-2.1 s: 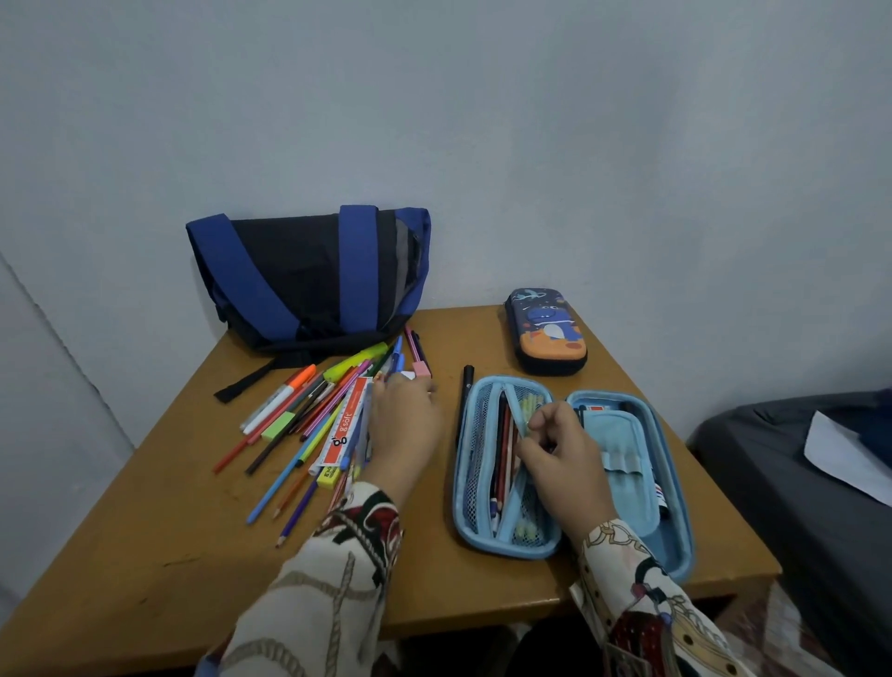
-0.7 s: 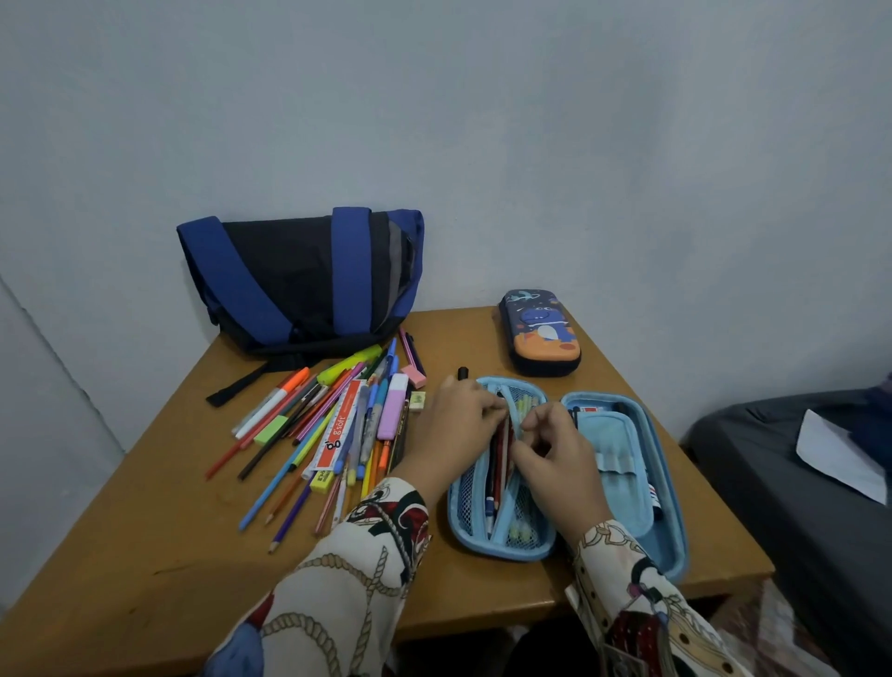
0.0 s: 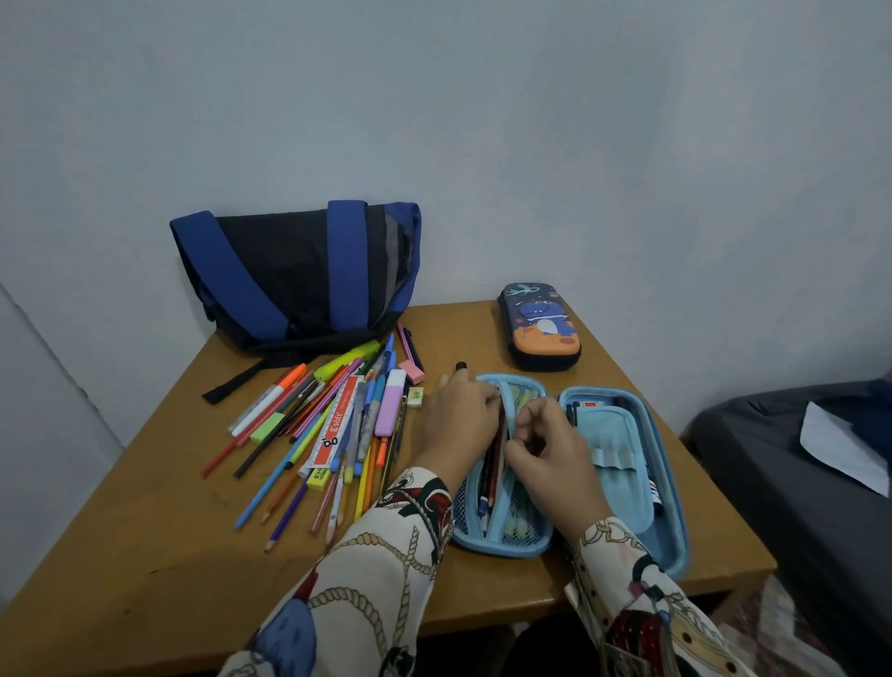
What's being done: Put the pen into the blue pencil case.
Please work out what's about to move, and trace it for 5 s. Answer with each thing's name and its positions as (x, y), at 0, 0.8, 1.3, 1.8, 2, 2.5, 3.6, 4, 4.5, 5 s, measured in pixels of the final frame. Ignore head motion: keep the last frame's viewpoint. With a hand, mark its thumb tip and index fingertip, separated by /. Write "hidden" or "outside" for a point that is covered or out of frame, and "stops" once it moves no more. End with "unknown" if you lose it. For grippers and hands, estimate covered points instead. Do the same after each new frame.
light blue pencil case: (560, 470) (560, 470) (560, 470) (560, 470) (559, 472) (543, 474) (521, 486) stops
lilac highlighter with white cap: (390, 402) (398, 392) (401, 388) (411, 380) (425, 379) (446, 390) (556, 378) (571, 399) (570, 413) (570, 415)
left hand: (493, 390)/(498, 393) (425, 387)/(424, 368) (400, 395)/(393, 387) (407, 376)/(393, 373) (416, 368)/(418, 384) (441, 365)/(439, 383) (551, 369)/(546, 346) (571, 396)/(560, 399) (551, 401)/(561, 406) (542, 410)/(555, 401)
right hand: (510, 444)/(516, 430) (486, 446)/(505, 429) (496, 455)/(496, 428) (508, 429)/(503, 430) (555, 403)/(553, 402) (623, 413)/(607, 404) (581, 412)/(581, 417) stops

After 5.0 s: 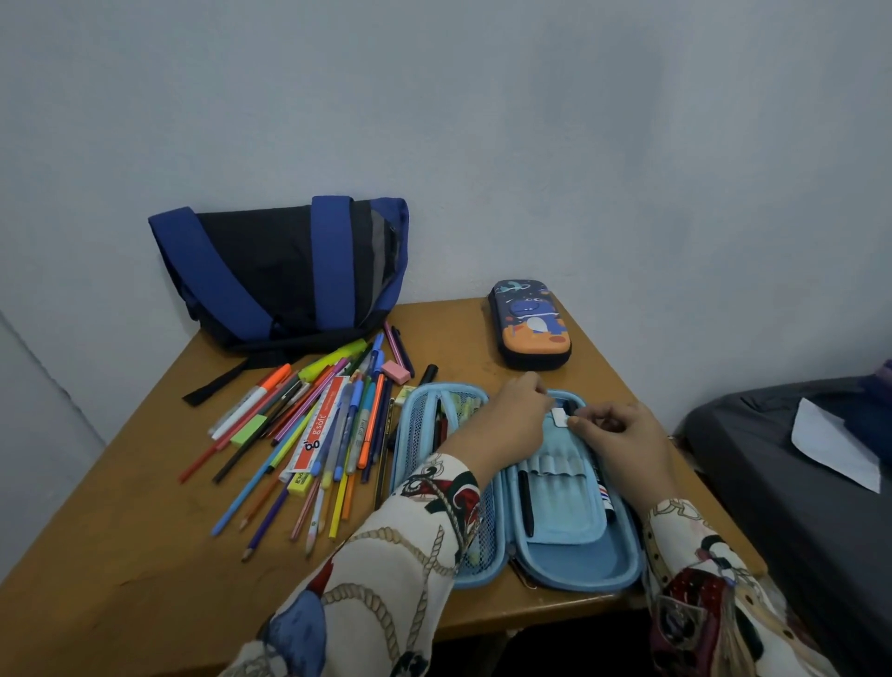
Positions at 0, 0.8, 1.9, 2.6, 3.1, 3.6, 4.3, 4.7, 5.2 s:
pen with turquoise cap: (358, 430) hidden (515, 366) (530, 406) hidden hidden (542, 391) (544, 417) (541, 420)
left hand: (530, 411)/(545, 401) (371, 397)/(359, 398) (503, 337)/(504, 315) (524, 399)/(538, 403) (550, 392)/(521, 386) (534, 379)/(518, 381) (538, 363)/(525, 384) (543, 390)/(540, 392) (547, 424)/(542, 400)

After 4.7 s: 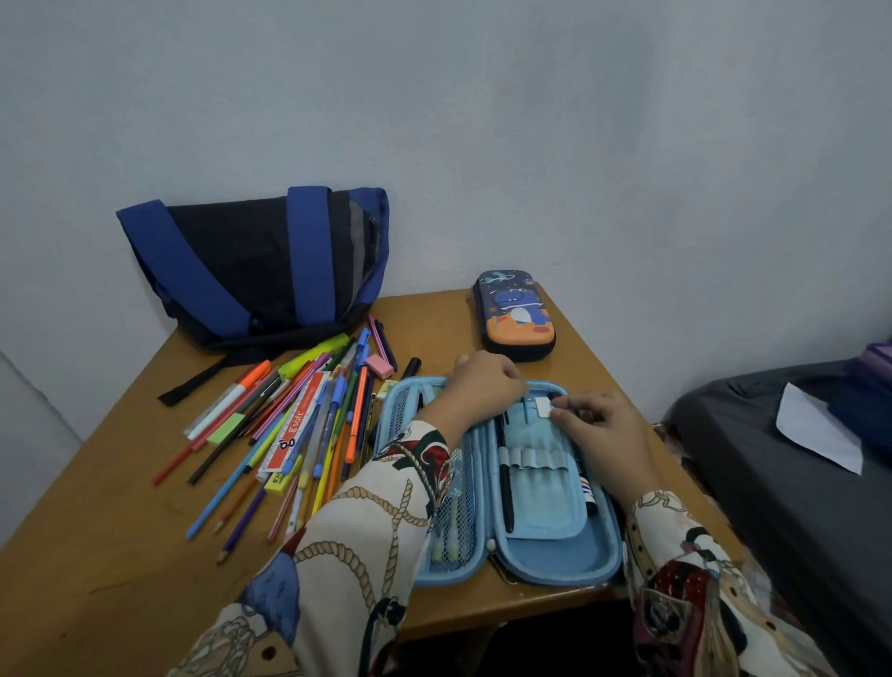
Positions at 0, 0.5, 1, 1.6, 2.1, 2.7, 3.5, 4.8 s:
blue ballpoint pen: (360, 356) (360, 356) (360, 356) (360, 356) (360, 356) (353, 350) (481, 364) (513, 420)
left hand: (526, 382)/(524, 384) (530, 416)/(525, 391) (466, 360)/(464, 345) (360, 390)/(346, 405) (348, 382)/(343, 386) (349, 377)/(344, 376) (494, 398)/(483, 373) (502, 387)/(501, 364)

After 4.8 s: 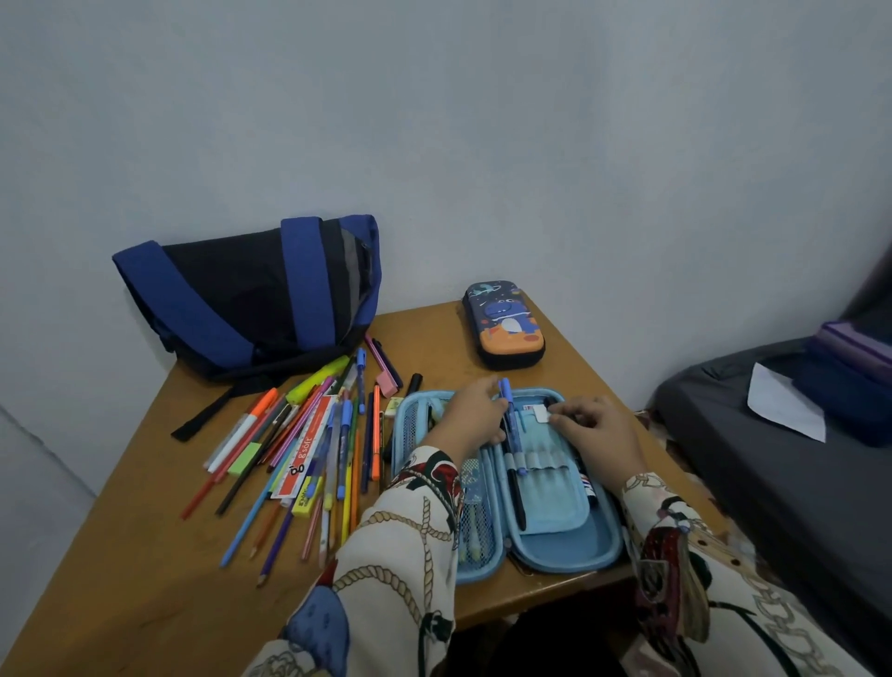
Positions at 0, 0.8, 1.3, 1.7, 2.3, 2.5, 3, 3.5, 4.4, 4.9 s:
blue ballpoint pen: (514, 426) (516, 433) (519, 455) (522, 465) (523, 474) stops
dark navy pen: (387, 363) (387, 363) (387, 363) (387, 363) (387, 363) (387, 363) (376, 353) (399, 352) (512, 389) (521, 423)
left hand: (502, 396)/(498, 374) (517, 404)/(505, 376) (523, 423)/(504, 400) (529, 429)/(508, 402) (390, 376)/(392, 372) (401, 378)/(395, 384) (403, 372)/(377, 384) (408, 365)/(401, 377) (532, 409)/(518, 395) (541, 433)/(504, 375)

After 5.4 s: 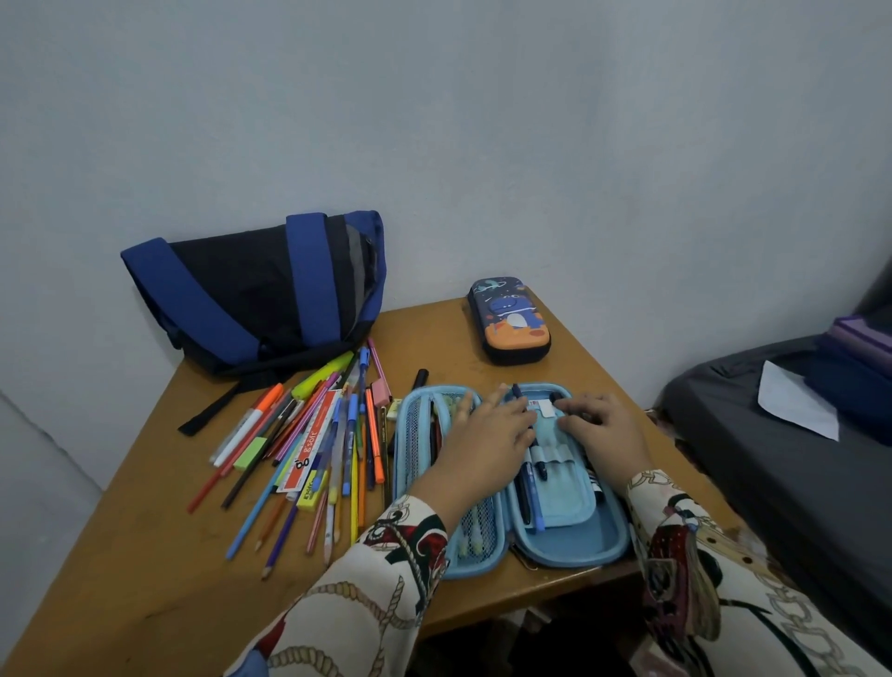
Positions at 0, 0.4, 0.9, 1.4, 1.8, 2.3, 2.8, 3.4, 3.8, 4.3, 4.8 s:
dark navy pen: (531, 436) (536, 459) (542, 467) stops
blue ballpoint pen: (350, 430) (350, 430) (350, 430) (350, 430) (350, 430) (349, 410) (358, 411) (512, 386) (537, 410) (550, 441) (553, 460)
left hand: (529, 422)/(535, 404) (530, 422)/(532, 402) (503, 412)/(513, 393) (343, 423)/(335, 427) (347, 425)/(339, 414) (361, 418)/(341, 421) (368, 419)/(344, 429) (507, 381)/(476, 314) (535, 390)/(512, 347) (547, 402)/(528, 371) (562, 430)/(541, 396)

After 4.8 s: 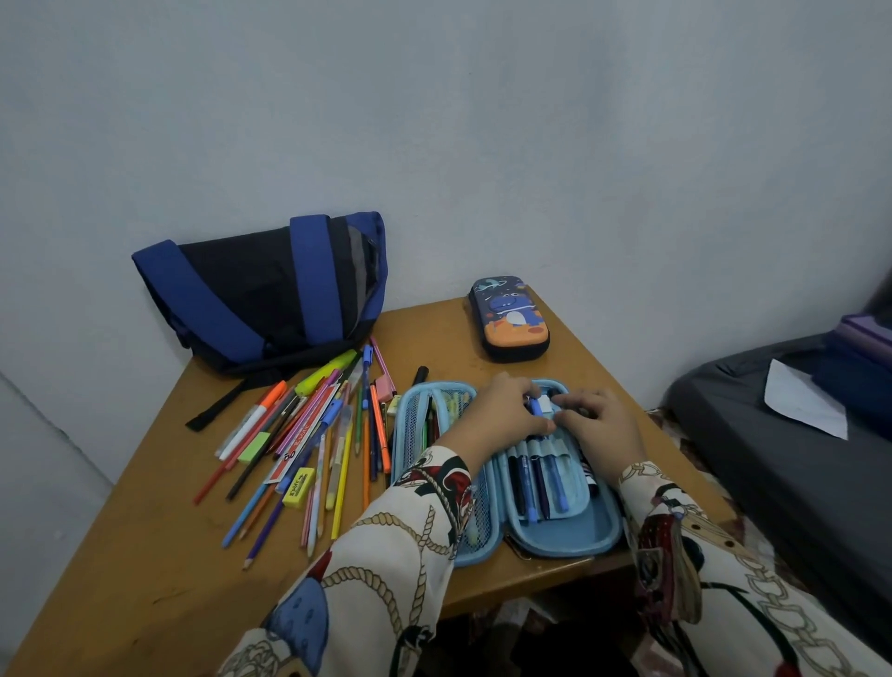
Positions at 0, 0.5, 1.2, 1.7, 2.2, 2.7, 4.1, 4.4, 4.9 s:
blue ballpoint pen: (367, 373) (367, 373) (367, 373) (366, 371) (452, 413) (462, 398) (558, 442) (558, 444) (564, 457)
left hand: (558, 425)/(539, 392) (489, 383)/(483, 351) (358, 393)/(349, 397) (361, 382)/(344, 392) (458, 443)/(433, 449) (457, 397)/(452, 402) (552, 408)/(543, 380) (545, 397)/(541, 361) (564, 420)/(554, 386)

